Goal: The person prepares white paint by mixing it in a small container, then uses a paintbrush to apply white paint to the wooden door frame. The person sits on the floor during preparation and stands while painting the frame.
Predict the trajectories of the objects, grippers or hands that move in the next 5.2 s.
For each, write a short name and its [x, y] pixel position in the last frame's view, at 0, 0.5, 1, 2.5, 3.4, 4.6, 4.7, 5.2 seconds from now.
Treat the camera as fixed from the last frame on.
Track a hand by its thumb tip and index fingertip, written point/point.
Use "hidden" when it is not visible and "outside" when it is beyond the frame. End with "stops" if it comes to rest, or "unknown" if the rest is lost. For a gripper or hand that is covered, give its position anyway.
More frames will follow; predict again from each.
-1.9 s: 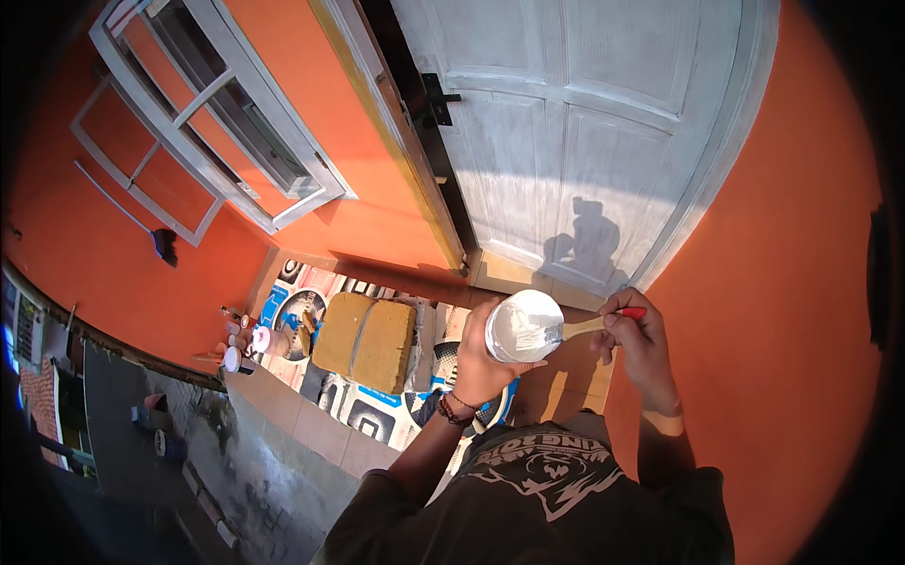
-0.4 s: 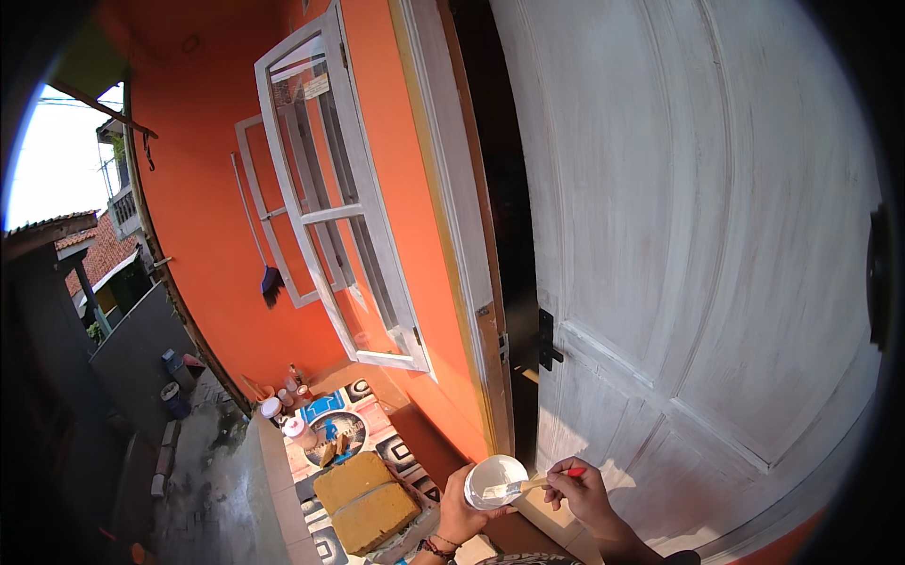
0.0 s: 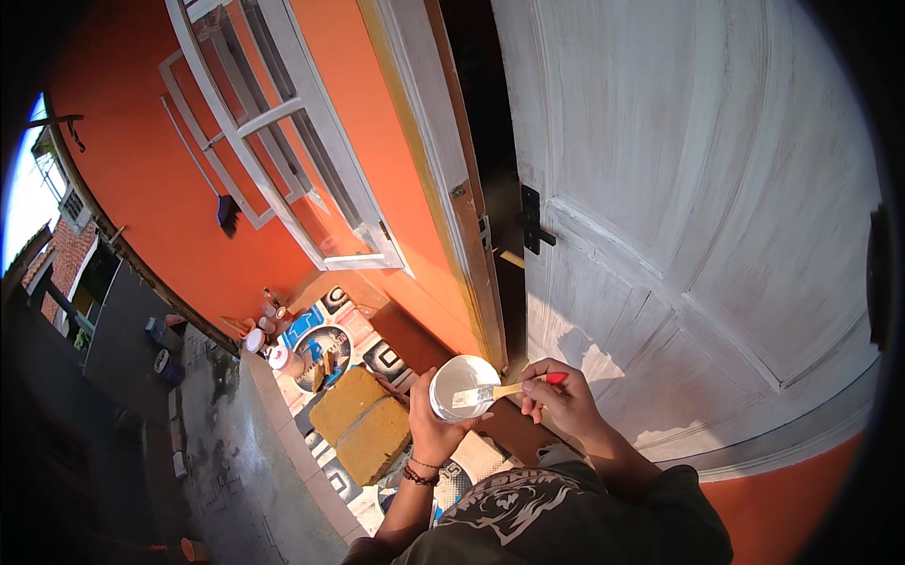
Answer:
small white paint container: [464, 390] [463, 362] [451, 366] [478, 454] [460, 454] [433, 455] stops
wooden paintbrush with red tip: [509, 390] [512, 345] [503, 337] [544, 429] [478, 291] [474, 298] [474, 306] [477, 299]
left hand: [488, 413]/[436, 370] [472, 386]/[429, 344] [478, 388]/[419, 352] [497, 472]/[442, 449] [479, 468]/[439, 436] [456, 468]/[419, 438] stops
right hand: [525, 384]/[520, 381] [531, 334]/[525, 335] [531, 320]/[520, 321] [564, 416]/[553, 414] [477, 311]/[476, 300] [477, 317]/[475, 307] stops

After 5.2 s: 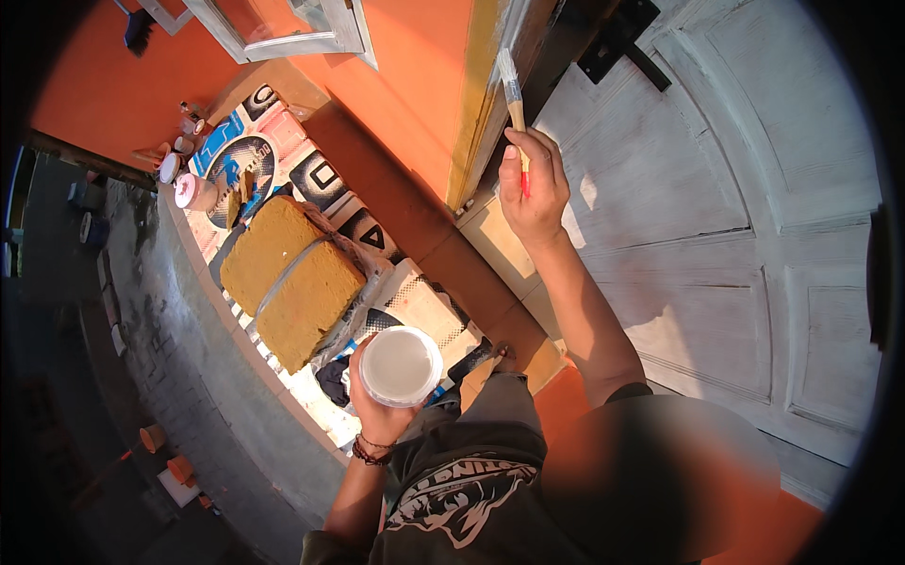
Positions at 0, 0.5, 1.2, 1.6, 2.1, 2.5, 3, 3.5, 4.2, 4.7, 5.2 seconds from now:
small white paint container: [400, 366] [404, 364] [410, 369] [407, 359] [413, 323] [417, 307] [423, 314] [425, 311] [420, 312] stops
wooden paintbrush with red tip: [518, 119] [498, 141] [494, 161] [499, 166] [501, 144] [495, 152] [500, 185] [506, 212] [492, 160] [499, 172] [490, 167]
left hand: [437, 388]/[378, 340] [439, 387]/[380, 339] [443, 389]/[387, 339] [445, 384]/[381, 329] [444, 337]/[400, 303] [446, 324]/[404, 292] [451, 329]/[411, 293] [452, 324]/[411, 290] [447, 324]/[402, 291] [447, 331]/[404, 296] [449, 333]/[408, 298]
right hand: [506, 151]/[510, 134] [495, 166]/[495, 152] [491, 187]/[492, 172] [494, 190]/[496, 176] [494, 171]/[496, 157] [490, 178]/[492, 164] [496, 209]/[502, 193] [517, 234]/[517, 218] [488, 185]/[492, 170] [494, 194]/[497, 179] [489, 188]/[491, 175]

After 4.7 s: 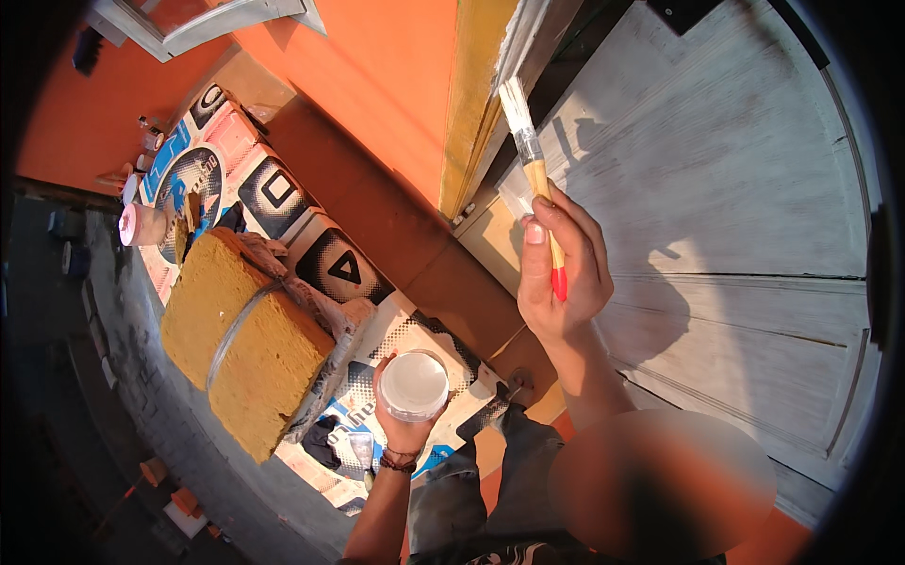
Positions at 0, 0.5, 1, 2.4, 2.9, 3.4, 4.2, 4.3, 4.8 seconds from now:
small white paint container: [413, 386] [415, 385] [414, 390] [493, 382] [494, 374] [492, 391] [519, 317] [518, 288] [444, 198]
wooden paintbrush with red tip: [537, 179] [514, 168] [530, 182] [521, 383] [521, 389] [519, 394] [651, 335] [651, 327] [584, 204]
left hand: [452, 400]/[390, 358] [455, 402]/[394, 359] [453, 403]/[390, 360] [497, 399]/[481, 359] [501, 398]/[484, 352] [494, 404]/[478, 364] [545, 336]/[500, 288] [541, 309]/[498, 252] [468, 241]/[430, 172]
right hand: [528, 221]/[535, 194] [515, 207]/[517, 184] [513, 224]/[520, 200] [505, 395]/[505, 392] [505, 395]/[507, 393] [509, 407]/[509, 401] [656, 347]/[653, 339] [663, 338]/[657, 331] [608, 216]/[594, 207]

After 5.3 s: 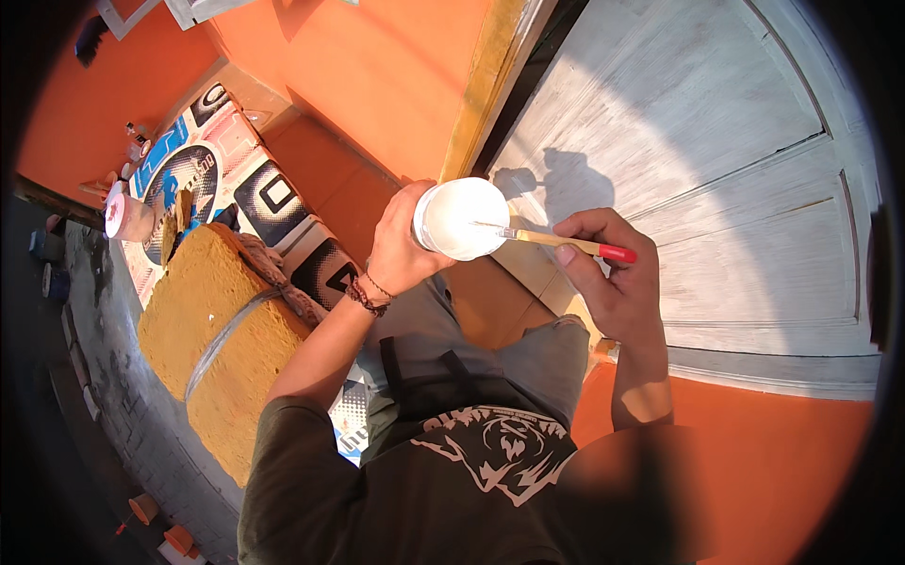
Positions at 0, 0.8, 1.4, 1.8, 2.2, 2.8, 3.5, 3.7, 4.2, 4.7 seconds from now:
small white paint container: [460, 219] [457, 236] [462, 231] [465, 227] [462, 224] [443, 199] [436, 204] [435, 207] [429, 207] [423, 208]
wooden paintbrush with red tip: [549, 240] [479, 245] [496, 234] [499, 229] [509, 226] [515, 214] [531, 183] [548, 112] [551, 90] [541, 75]
left hand: [463, 250]/[436, 183] [466, 257]/[438, 187] [452, 247]/[440, 189] [446, 246]/[437, 191] [444, 250]/[433, 190] [449, 238]/[418, 181] [448, 242]/[415, 183] [446, 244]/[416, 185] [443, 245]/[412, 184] [438, 244]/[406, 185]
right hand: [560, 250]/[560, 232] [479, 259]/[488, 237] [503, 244]/[509, 232] [507, 220]/[512, 220] [518, 215]/[517, 218] [551, 222]/[537, 215] [561, 205]/[551, 189] [550, 138]/[559, 124] [544, 114]/[554, 104] [534, 100]/[545, 90]

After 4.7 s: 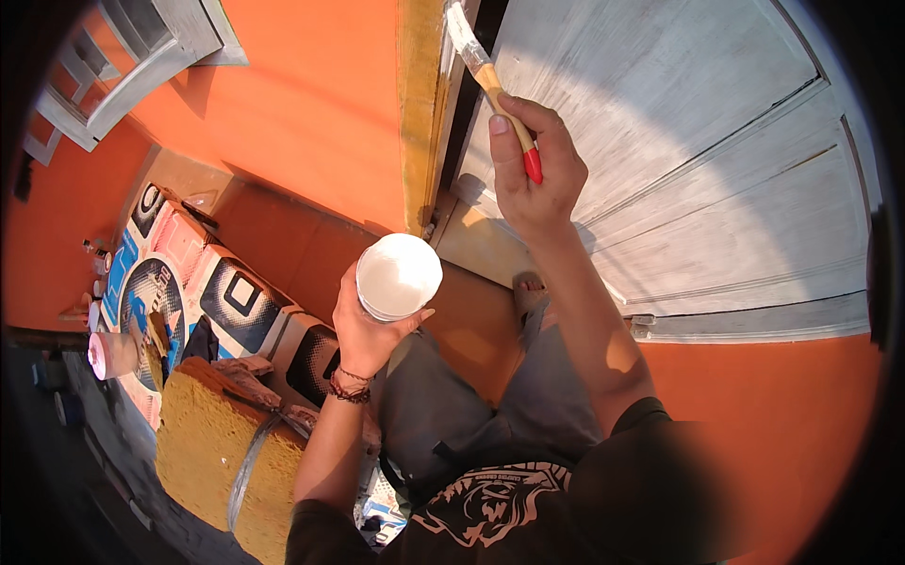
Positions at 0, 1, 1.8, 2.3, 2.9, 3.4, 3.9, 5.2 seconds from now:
wooden paintbrush with red tip: [493, 89] [509, 61] [474, 184] [473, 170] [463, 200] [459, 206] [469, 176] [462, 209]
right hand: [493, 125]/[503, 108] [506, 92]/[517, 75] [474, 208]/[480, 197] [472, 198]/[479, 186] [466, 218]/[468, 207] [460, 220]/[461, 209] [470, 191]/[475, 178] [462, 231]/[466, 219]

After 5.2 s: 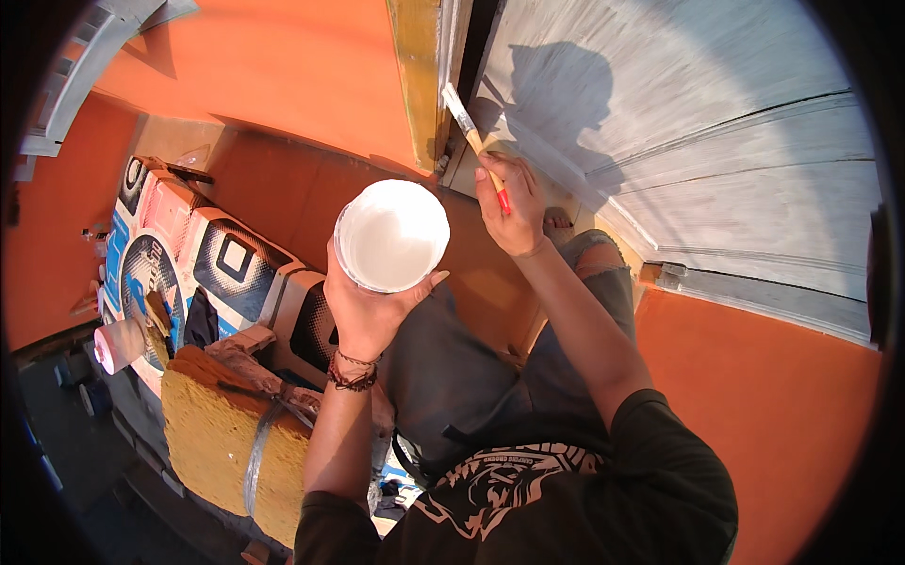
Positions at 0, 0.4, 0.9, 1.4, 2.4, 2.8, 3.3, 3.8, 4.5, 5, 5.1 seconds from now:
small white paint container: [392, 237] [390, 238] [385, 237] [426, 237] [433, 245] [436, 241] [434, 237] [430, 236] [424, 234] stops
wooden paintbrush with red tip: [477, 144] [474, 130] [461, 153] [599, 254] [481, 305] [478, 298] [482, 284] [473, 298] [482, 303] [485, 268] [484, 258]
left hand: [435, 277]/[370, 218] [437, 280]/[367, 219] [436, 276]/[368, 216] [437, 258]/[363, 206] [435, 252]/[368, 214] [419, 252]/[373, 211] [410, 250]/[368, 209] unknown
right hand: [478, 172]/[483, 157] [471, 163]/[477, 149] [466, 178]/[471, 162] [616, 294]/[632, 270] [489, 314]/[477, 297] [489, 309]/[477, 289] [494, 280]/[498, 267] [496, 305]/[482, 294] [517, 310]/[484, 317] [491, 277]/[494, 258] [489, 265]/[494, 247]

